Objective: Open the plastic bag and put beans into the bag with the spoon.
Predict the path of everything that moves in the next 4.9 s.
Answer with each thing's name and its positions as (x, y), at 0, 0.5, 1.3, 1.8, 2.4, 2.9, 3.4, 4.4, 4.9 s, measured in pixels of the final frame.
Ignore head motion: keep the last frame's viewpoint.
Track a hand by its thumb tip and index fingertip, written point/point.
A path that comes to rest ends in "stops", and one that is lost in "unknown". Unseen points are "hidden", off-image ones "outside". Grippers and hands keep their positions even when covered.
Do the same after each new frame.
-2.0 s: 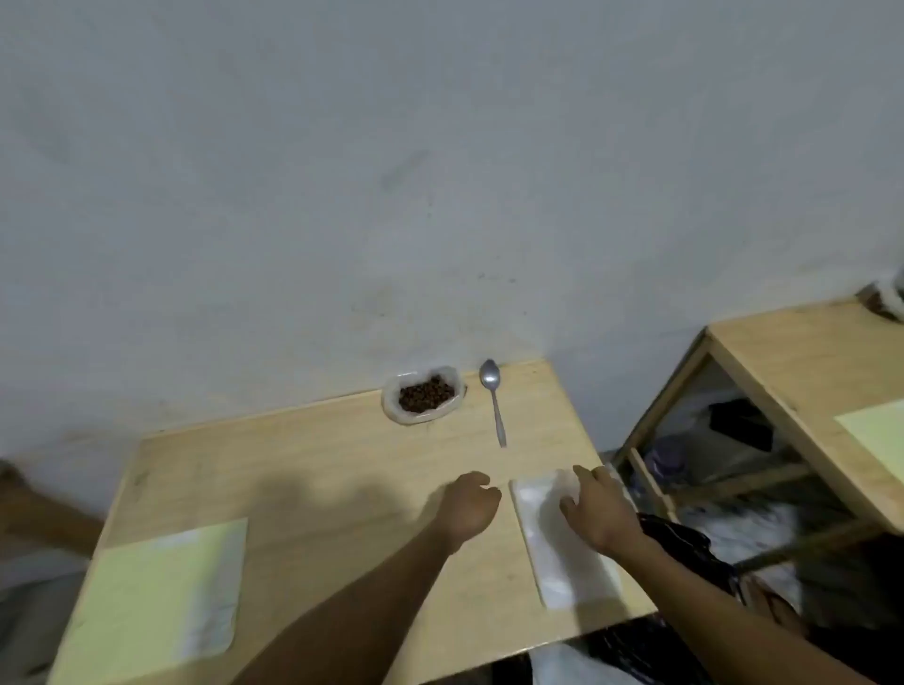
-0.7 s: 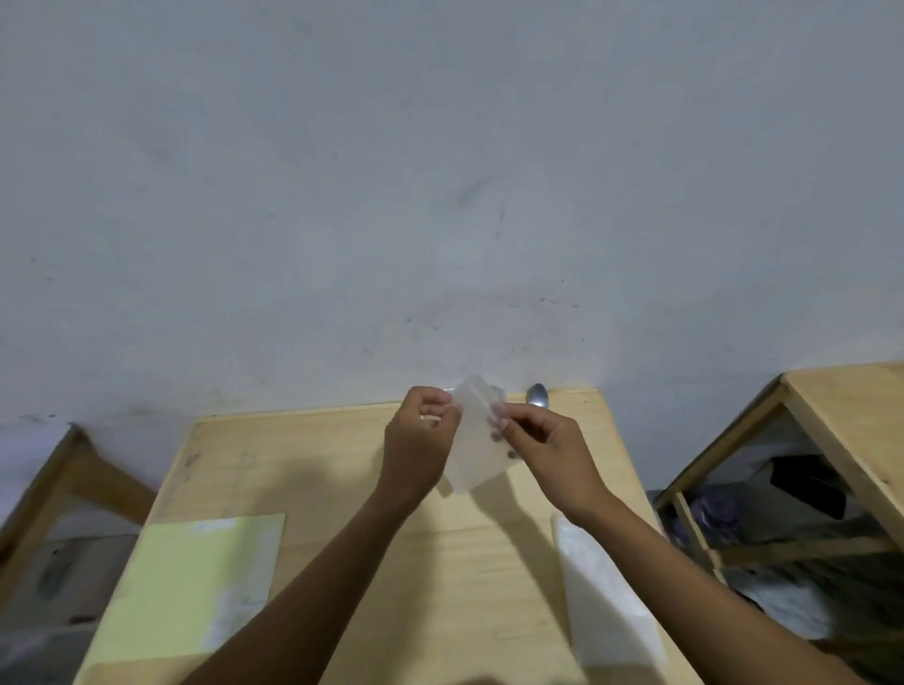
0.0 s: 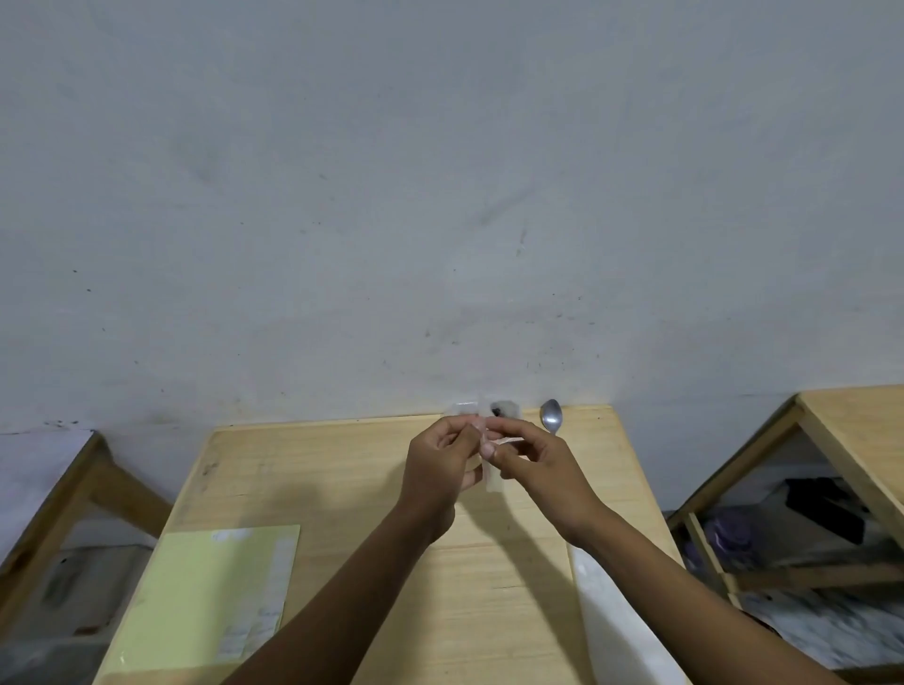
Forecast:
metal spoon: (552, 422) (552, 422) (552, 422) (552, 422) (552, 422) (550, 427) (562, 433) (510, 420) (512, 423)
translucent zip bag: (489, 452) (487, 440) (487, 480) (472, 485) (453, 484) (444, 471) (432, 474) (409, 495) (417, 503)
left hand: (479, 424)/(489, 426) (491, 431)/(493, 425) (472, 488)/(466, 438) (495, 527)/(462, 445) (452, 499)/(438, 450) (446, 480)/(423, 430) (437, 481)/(411, 433) (413, 500)/(383, 453) (422, 506)/(395, 461)
right hand: (481, 446)/(480, 420) (491, 445)/(480, 424) (517, 458)/(507, 467) (512, 454)/(501, 452) (532, 466)/(521, 468) (550, 442)/(552, 456) (574, 451)/(568, 448) (534, 414)/(524, 412) (550, 422)/(539, 416)

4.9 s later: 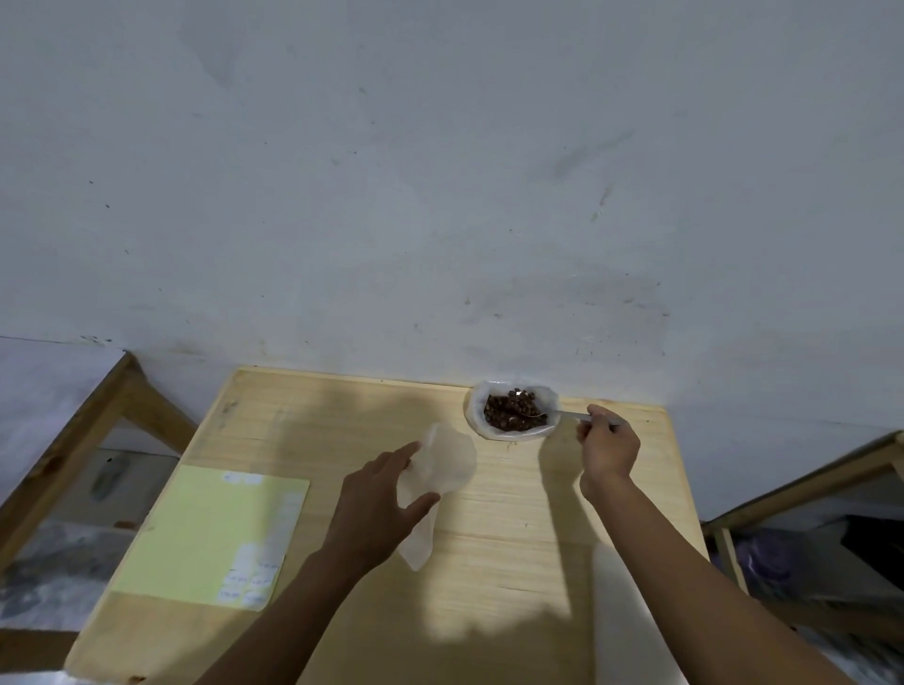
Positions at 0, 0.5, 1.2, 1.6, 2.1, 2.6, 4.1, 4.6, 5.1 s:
metal spoon: (551, 412) (541, 426) (521, 398) (543, 413) (550, 418) (526, 419) (518, 482) (534, 484) (534, 484)
translucent zip bag: (434, 487) (449, 464) (429, 460) (425, 463) (435, 459) (448, 450) (447, 476) (486, 452) (490, 435)
left hand: (438, 492)/(415, 437) (454, 464)/(437, 417) (432, 458)/(415, 414) (427, 463)/(408, 421) (439, 459)/(422, 415) (453, 449)/(439, 404) (451, 476)/(425, 426) (446, 435)/(452, 404) (450, 419)/(452, 397)
right hand: (595, 420)/(583, 410) (586, 422)/(572, 416) (563, 397)/(549, 390) (575, 412)/(561, 406) (588, 426)/(581, 415) (567, 415)/(554, 410) (551, 469)/(561, 463) (524, 422)/(513, 430) (538, 402)/(534, 418)

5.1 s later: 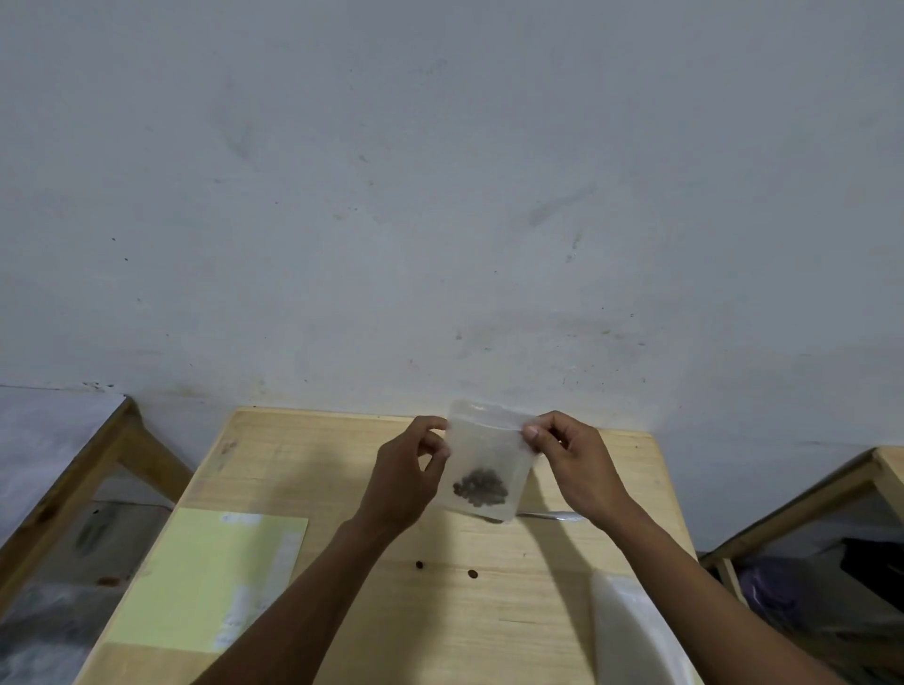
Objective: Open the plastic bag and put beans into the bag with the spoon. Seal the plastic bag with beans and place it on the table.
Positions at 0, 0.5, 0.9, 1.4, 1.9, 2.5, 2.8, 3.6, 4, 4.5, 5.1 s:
translucent zip bag: (484, 462) (491, 479) (488, 489) (479, 510) (395, 547) (344, 586) (352, 591) stops
translucent zip bag: hidden hidden hidden hidden (629, 649) (629, 649) (629, 649) (643, 666) (606, 577) (524, 500) (528, 483)
left hand: (446, 449)/(447, 427) (475, 455)/(471, 457) (469, 462)/(468, 462) (442, 473)/(442, 478) (375, 517)/(363, 502) (327, 597)/(322, 545) (338, 572)/(335, 533) (598, 645)/(599, 649) (565, 553)/(565, 522) (497, 466)/(492, 455) (520, 472)/(522, 468)
right hand: (528, 428)/(525, 444) (499, 467)/(498, 449) (487, 464)/(489, 463) (492, 482)/(525, 488) (441, 545)/(429, 537) (371, 599)/(374, 565) (393, 571)/(408, 536) (651, 645)/(681, 629) (631, 571)/(636, 558) (549, 486)/(541, 472) (532, 485)/(520, 471)

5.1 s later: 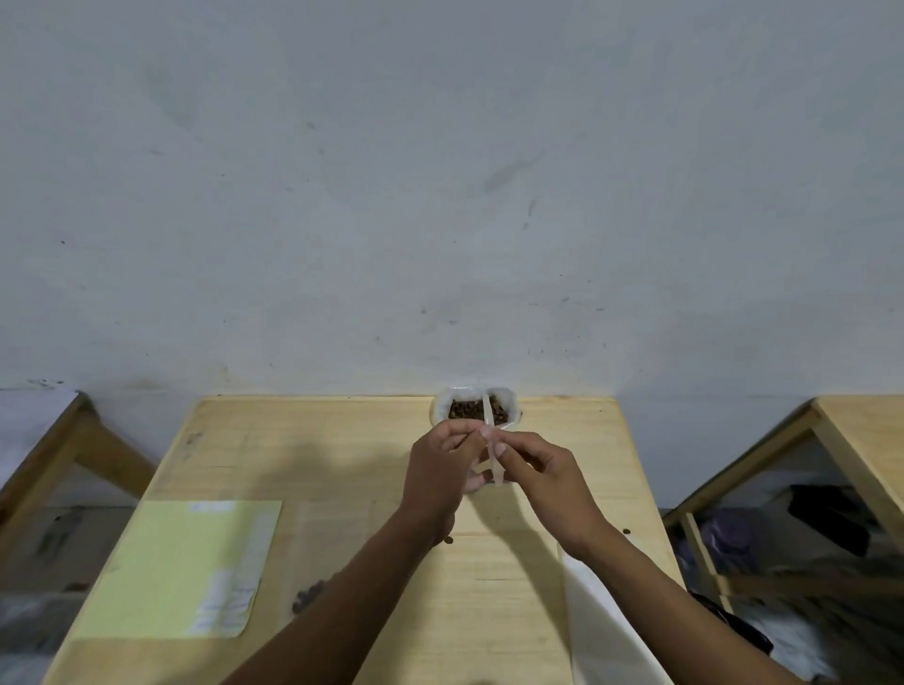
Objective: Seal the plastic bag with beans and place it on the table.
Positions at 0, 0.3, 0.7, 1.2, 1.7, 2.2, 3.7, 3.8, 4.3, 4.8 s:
metal spoon: (495, 481) (495, 481) (495, 481) (495, 481) (495, 481) (495, 481) (515, 396) (509, 403) (510, 417) (499, 429)
translucent zip bag: (492, 441) (492, 440) (482, 451) (489, 474) (492, 476) (443, 478) (410, 479) (409, 480) (413, 487) (421, 477)
left hand: (487, 435)/(489, 431) (485, 449)/(492, 442) (481, 464)/(479, 439) (482, 486)/(474, 427) (513, 513)/(485, 446) (447, 505)/(420, 456) (418, 493)/(382, 445) (417, 495)/(381, 447) (421, 500)/(389, 452) (431, 482)/(402, 438)
right hand: (499, 446)/(487, 434) (492, 459)/(485, 442) (487, 464)/(477, 463) (521, 447)/(519, 463) (527, 439)/(512, 437) (496, 461)/(486, 464) (539, 386)/(526, 386) (537, 396)/(522, 395) (552, 411)/(533, 414) (546, 416)/(525, 418)

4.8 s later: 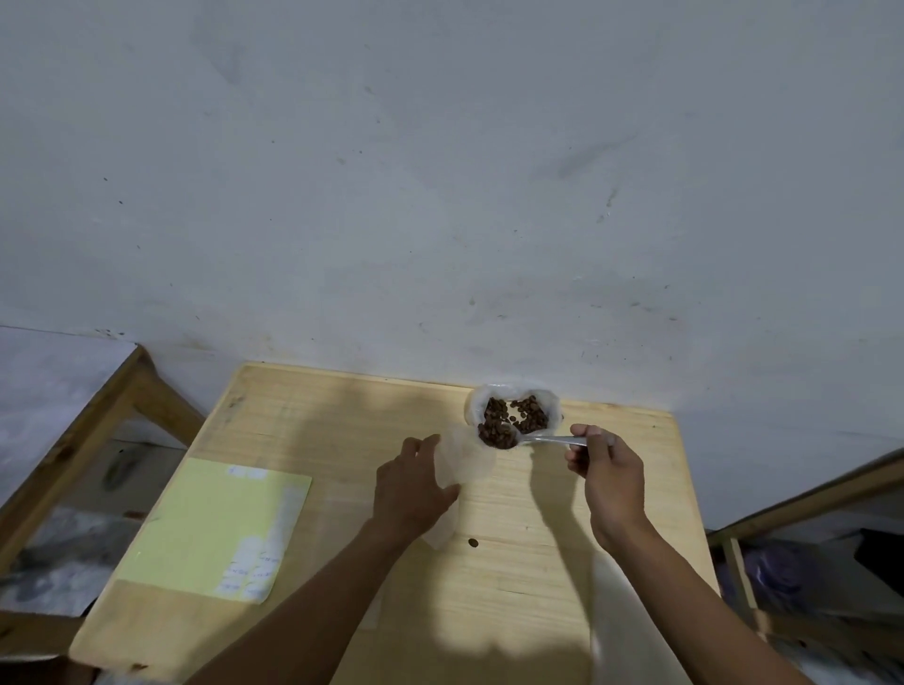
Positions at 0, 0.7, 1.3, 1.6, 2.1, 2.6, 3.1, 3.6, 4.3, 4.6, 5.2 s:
metal spoon: (541, 439) (504, 437) (535, 415) (529, 420) (563, 409) (514, 434) (551, 408) (527, 425) (531, 463) (538, 461) (532, 511)
translucent zip bag: (452, 482) (442, 479) (430, 480) (434, 477) (454, 474) (462, 470) (429, 475) (426, 484) (465, 477) (463, 493) (449, 510)
left hand: (461, 484)/(436, 432) (444, 481)/(419, 436) (437, 480)/(404, 438) (437, 480)/(409, 433) (458, 475)/(433, 427) (467, 470)/(446, 421) (434, 475)/(405, 428) (433, 484)/(400, 434) (473, 488)/(450, 433) (471, 502)/(445, 445) (461, 520)/(430, 461)
right hand: (595, 433)/(571, 433) (566, 422)/(545, 419) (576, 413)/(556, 411) (573, 418)/(555, 418) (620, 408)/(594, 404) (552, 418)/(531, 418) (593, 401)/(575, 396) (574, 429)/(558, 426) (573, 415)/(551, 417) (601, 412)/(575, 413) (578, 492)/(565, 493)

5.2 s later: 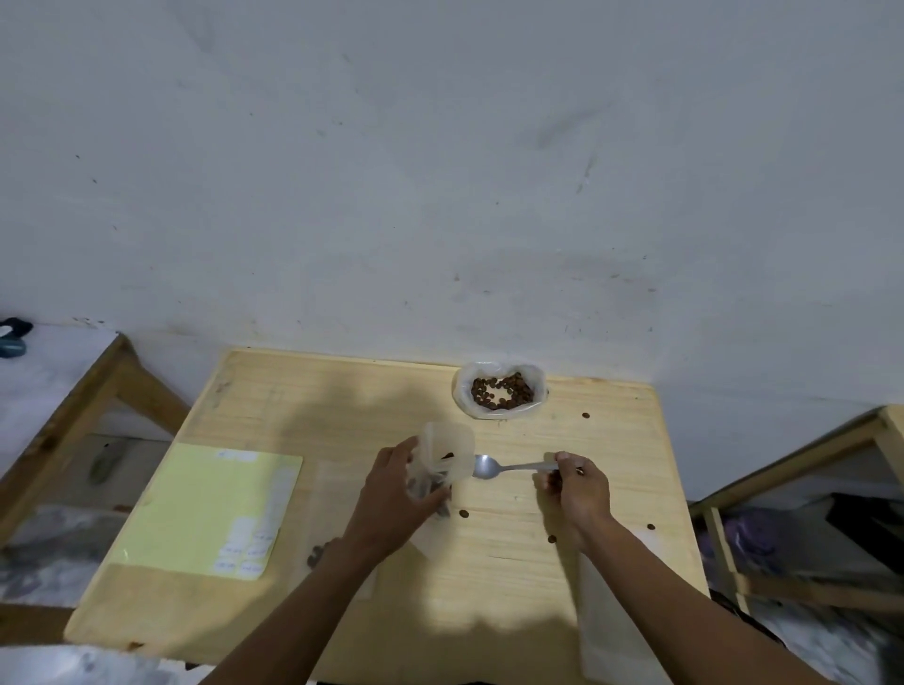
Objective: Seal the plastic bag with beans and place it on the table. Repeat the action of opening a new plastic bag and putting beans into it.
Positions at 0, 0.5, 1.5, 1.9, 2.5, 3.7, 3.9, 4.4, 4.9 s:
translucent zip bag: (439, 482) (456, 444) (470, 445) (479, 442) (437, 447) (340, 524) stops
left hand: (451, 490)/(420, 436) (469, 459)/(437, 399) (443, 404)/(443, 410) (457, 409)/(457, 417) (409, 401)/(411, 411) (319, 527)/(314, 509) (328, 507)/(319, 468) (554, 553)/(551, 543) (605, 587)/(589, 569)
right hand: (564, 462)/(551, 464) (488, 438)/(488, 414) (484, 409)/(493, 404) (477, 409)/(486, 415) (472, 415)/(495, 427) (356, 543)/(370, 526) (390, 521)/(402, 512) (631, 567)/(655, 545) (641, 583)/(680, 556)

